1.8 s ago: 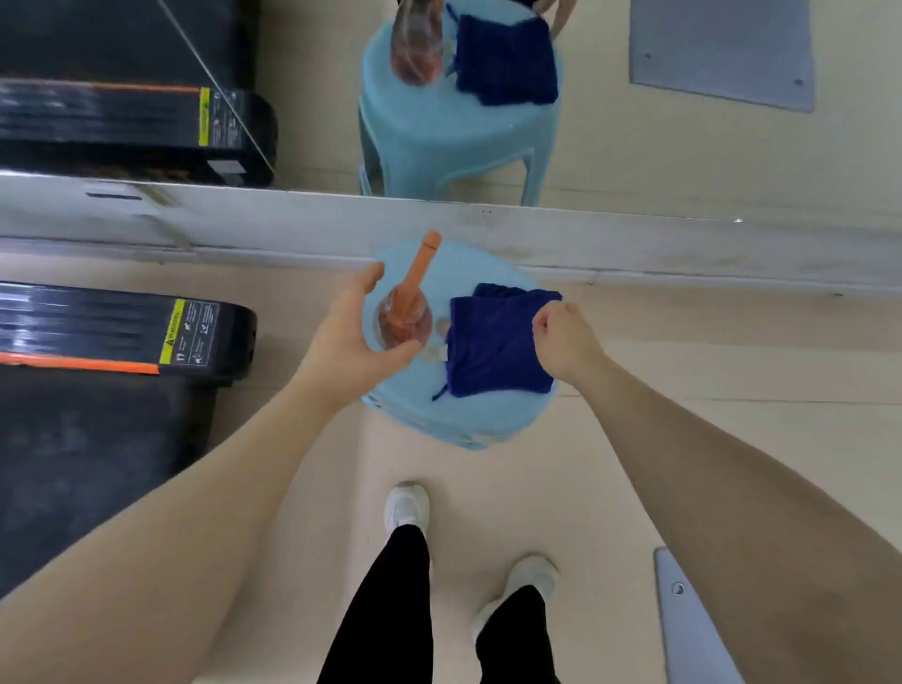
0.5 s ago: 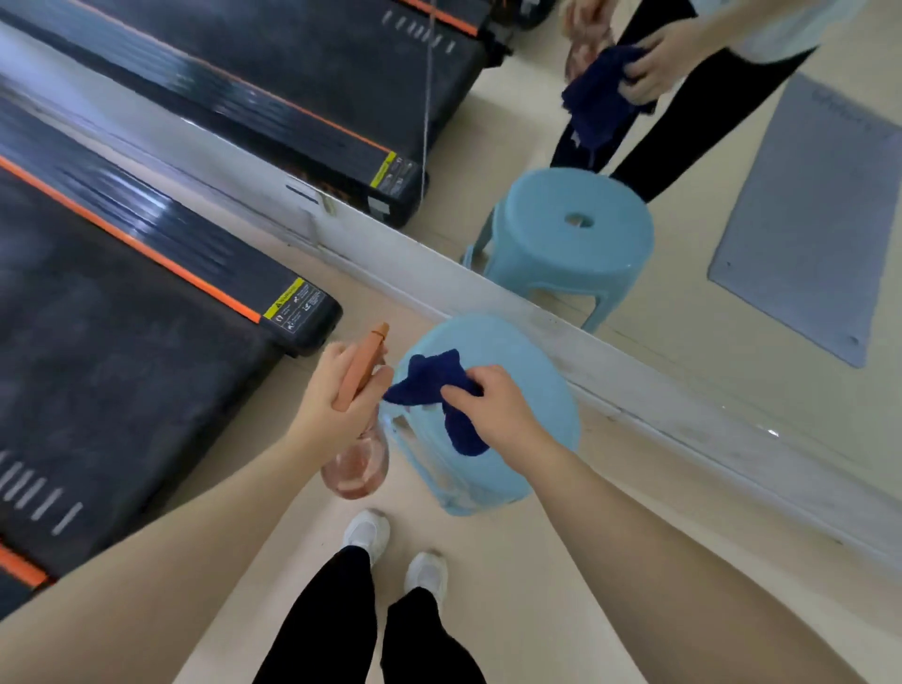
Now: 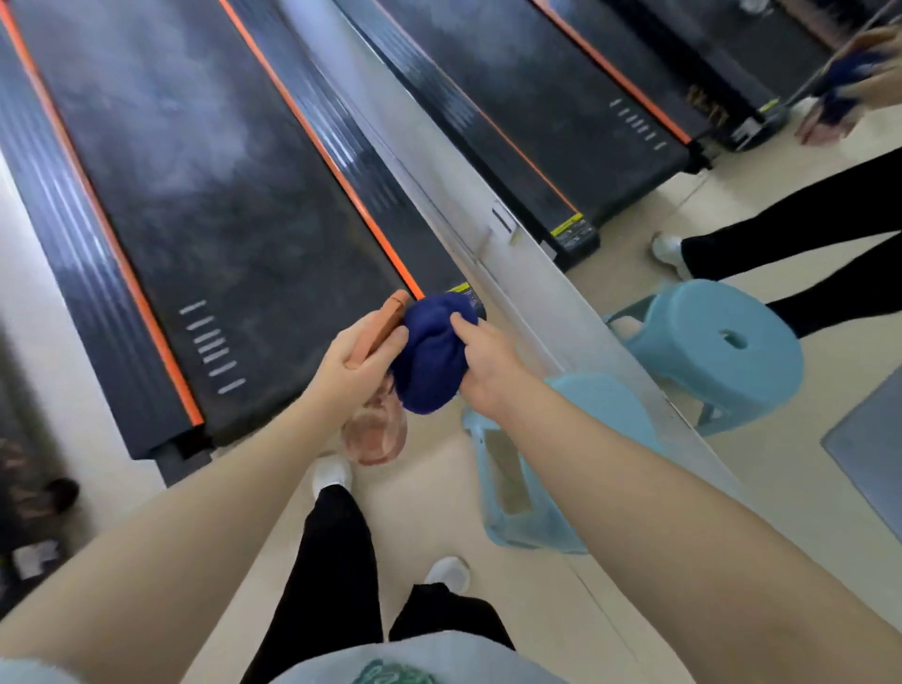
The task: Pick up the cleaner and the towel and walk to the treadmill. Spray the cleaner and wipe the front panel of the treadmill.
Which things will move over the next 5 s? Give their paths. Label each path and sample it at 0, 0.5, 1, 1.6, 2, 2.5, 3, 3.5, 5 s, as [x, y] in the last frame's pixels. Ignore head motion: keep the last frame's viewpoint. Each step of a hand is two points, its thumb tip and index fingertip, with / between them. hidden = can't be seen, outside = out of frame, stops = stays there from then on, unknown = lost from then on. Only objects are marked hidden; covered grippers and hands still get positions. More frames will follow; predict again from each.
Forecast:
pink spray bottle with orange trigger: [376, 398] [162, 266] [90, 144] outside outside outside outside outside outside
blue towel: [431, 353] [215, 232] [164, 130] outside outside outside outside outside outside
left hand: [401, 332]/[403, 294] [180, 182]/[178, 154] [107, 72]/[107, 44] outside outside outside outside outside outside
right hand: [450, 317]/[441, 314] [179, 192]/[199, 204] [146, 87]/[171, 100] outside outside outside outside outside outside

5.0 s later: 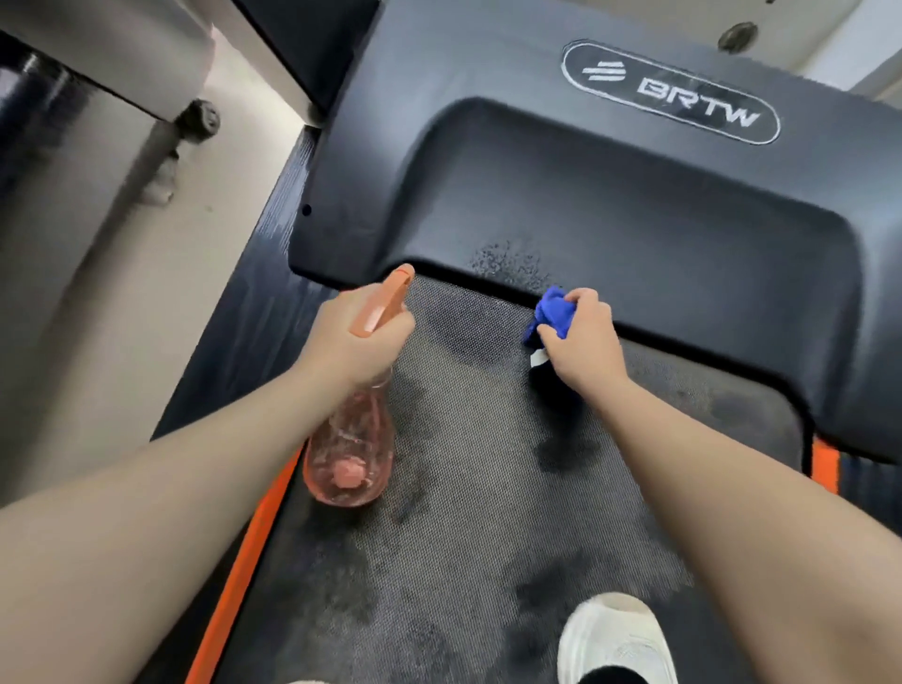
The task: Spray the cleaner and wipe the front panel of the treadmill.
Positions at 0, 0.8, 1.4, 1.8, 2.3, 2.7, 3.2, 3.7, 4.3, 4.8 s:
pink spray bottle with orange trigger: [355, 409] [355, 403] [359, 398] [379, 399] [390, 380] [396, 322] [422, 288] [484, 287] [538, 311] [619, 347]
blue towel: [551, 322] [558, 281] [403, 281] [567, 277] [458, 253] [439, 199] [442, 171] [615, 185] [597, 201] [786, 256]
left hand: [404, 309]/[401, 320] [390, 291]/[383, 312] [395, 293]/[393, 298] [429, 299]/[416, 311] [432, 288]/[428, 287] [428, 234]/[433, 226] [451, 196]/[460, 187] [524, 208]/[538, 194] [583, 242]/[593, 226] [690, 278]/[685, 277]
right hand: [544, 327]/[566, 303] [566, 286]/[584, 256] [413, 294]/[392, 258] [577, 297]/[573, 254] [461, 273]/[462, 233] [460, 210]/[447, 182] [456, 187]/[438, 162] [619, 208]/[631, 158] [604, 225]/[606, 172] [782, 282]/[797, 234]

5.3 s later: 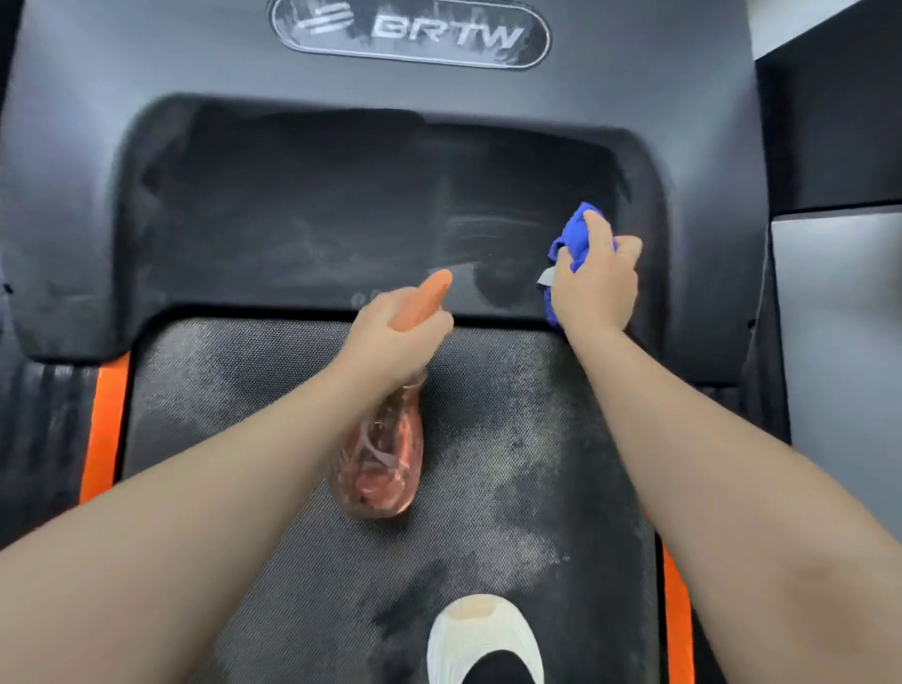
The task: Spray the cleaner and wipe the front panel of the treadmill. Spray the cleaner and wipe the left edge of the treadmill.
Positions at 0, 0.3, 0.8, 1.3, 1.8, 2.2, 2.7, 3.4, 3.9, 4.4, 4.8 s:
pink spray bottle with orange trigger: [389, 415] [321, 403] [338, 406] [306, 406] [155, 454] [139, 478] [177, 480] [167, 479] [118, 541] [45, 630] outside
blue towel: [572, 247] [371, 273] [612, 247] [493, 255] [252, 298] [258, 272] [398, 309] [394, 287] [211, 422] [154, 426] outside
left hand: [445, 314]/[446, 306] [354, 296]/[371, 288] [389, 299]/[394, 293] [303, 302]/[303, 289] [148, 351]/[150, 315] [154, 368]/[158, 340] [215, 374]/[231, 359] [194, 374]/[215, 357] [131, 436]/[147, 422] outside outside
right hand: [572, 256]/[585, 215] [373, 311]/[353, 262] [630, 273]/[637, 229] [496, 285]/[504, 232] [283, 316]/[255, 274] [281, 291]/[260, 258] [409, 340]/[394, 295] [399, 278]/[414, 238] [166, 400]/[150, 382] [140, 410]/[120, 380] outside

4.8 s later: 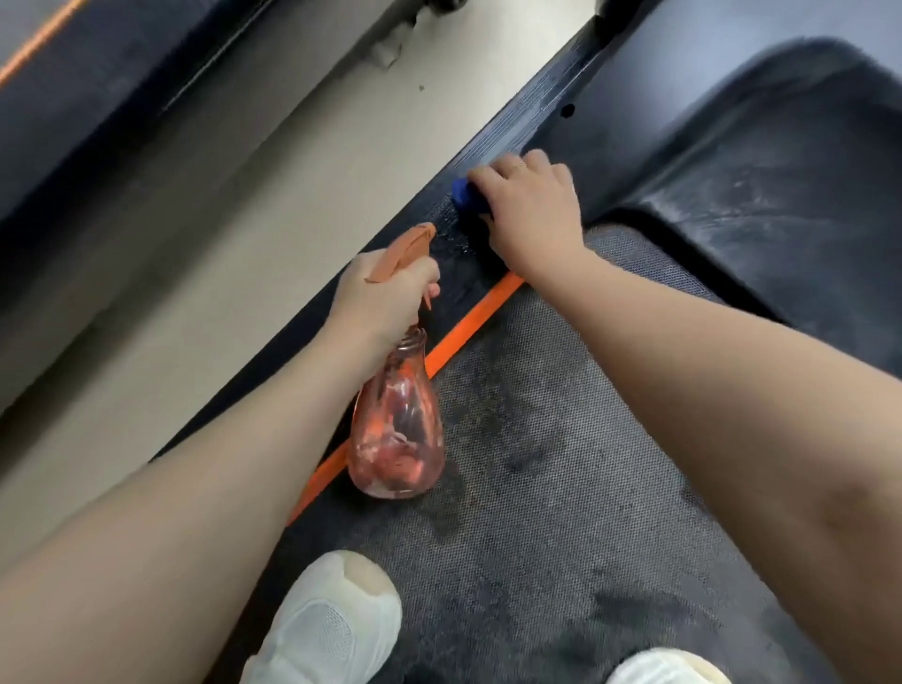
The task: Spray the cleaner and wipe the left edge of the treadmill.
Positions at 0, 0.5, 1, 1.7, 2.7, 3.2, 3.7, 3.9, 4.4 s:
pink spray bottle with orange trigger: [399, 378] [371, 370] [392, 384] [512, 396] [464, 388] [464, 384] [467, 386] [469, 388] [489, 399]
blue towel: [469, 197] [407, 265] [429, 268] [701, 359] [581, 258] [572, 257] [588, 283] [572, 334] [593, 340]
left hand: [441, 268]/[456, 265] [357, 263]/[366, 263] [404, 276]/[412, 260] [585, 293]/[569, 323] [509, 297]/[508, 235] [510, 297]/[515, 233] [512, 297]/[508, 233] [524, 298]/[503, 234] [559, 321]/[569, 300]
right hand: [490, 195]/[477, 167] [374, 274]/[355, 252] [462, 298]/[428, 284] [774, 319]/[766, 343] [608, 275]/[598, 233] [602, 266]/[588, 238] [606, 294]/[597, 255] [584, 338]/[557, 306] [613, 363]/[587, 342]

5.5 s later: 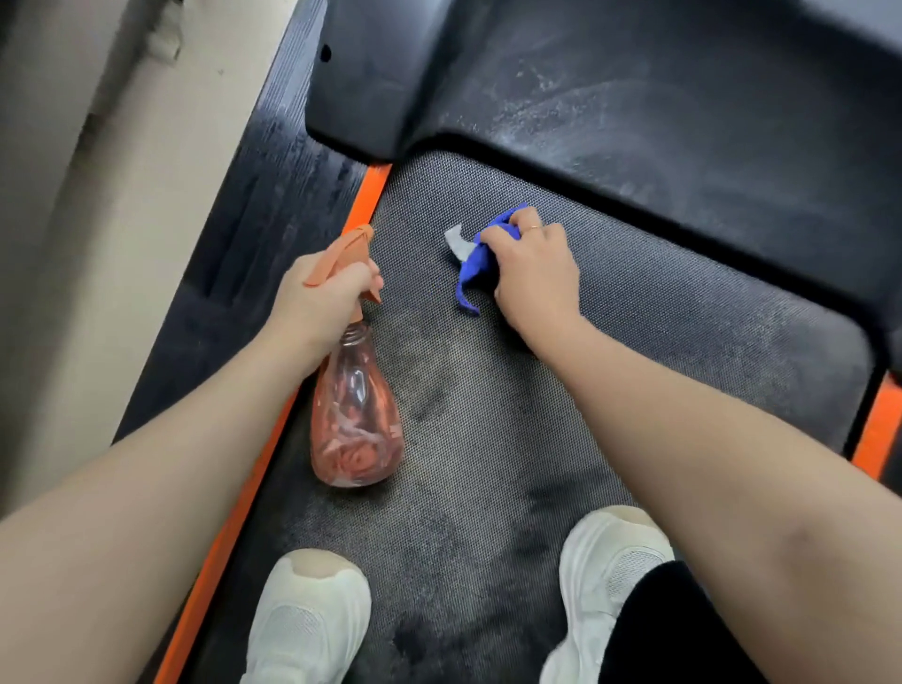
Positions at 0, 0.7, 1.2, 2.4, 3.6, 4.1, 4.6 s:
pink spray bottle with orange trigger: [354, 369] [363, 451] [366, 412] [321, 394] [330, 414] [357, 432] [437, 371]
blue towel: [488, 254] [592, 266] [474, 353] [376, 254] [438, 241] [523, 258] [626, 280]
left hand: [374, 279]/[390, 281] [441, 367]/[431, 365] [405, 311]/[399, 320] [322, 304]/[294, 229] [356, 323]/[362, 268] [421, 351]/[430, 337] [484, 305]/[517, 267]
right hand: [509, 260]/[495, 238] [607, 244]/[571, 215] [498, 371]/[476, 349] [405, 262]/[388, 235] [469, 239]/[447, 211] [551, 270]/[530, 234] [655, 303]/[644, 259]

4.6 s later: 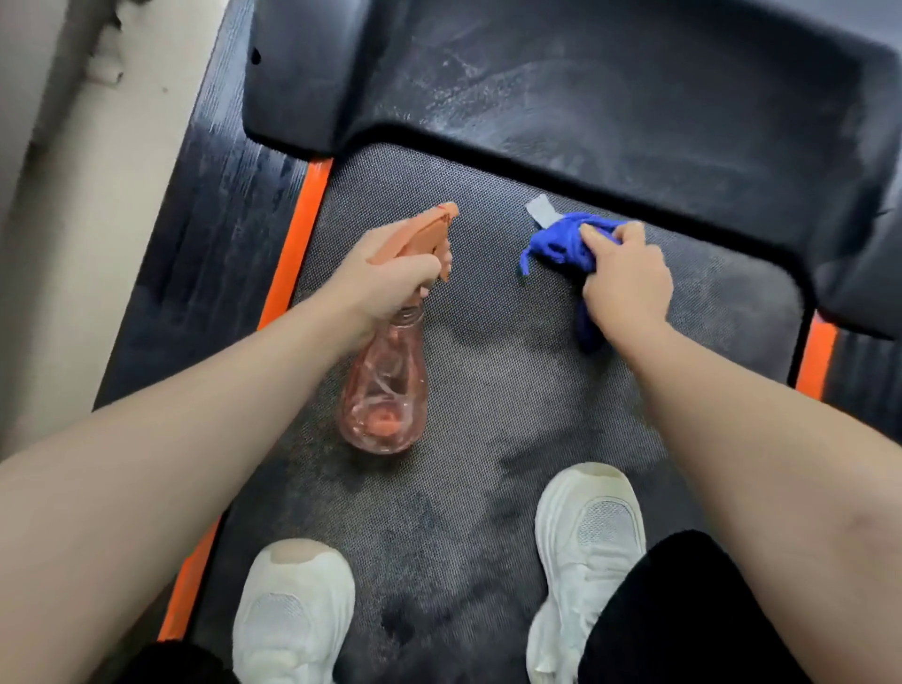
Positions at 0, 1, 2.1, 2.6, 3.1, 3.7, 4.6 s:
pink spray bottle with orange trigger: [393, 346] [476, 372] [557, 451] [640, 408] [638, 379] [635, 373] [599, 386]
blue towel: [574, 251] [670, 297] [840, 328] [745, 336] [717, 283] [742, 285] [648, 322]
left hand: [431, 277]/[460, 241] [572, 311]/[563, 306] [660, 385]/[637, 380] [730, 326]/[704, 328] [718, 305]/[692, 297] [714, 293]/[685, 283] [664, 310]/[640, 301]
right hand: [602, 270]/[588, 230] [684, 323]/[686, 289] [887, 344]/[859, 290] [772, 347]/[776, 306] [750, 295]/[729, 253] [759, 300]/[778, 266] [674, 345]/[657, 304]

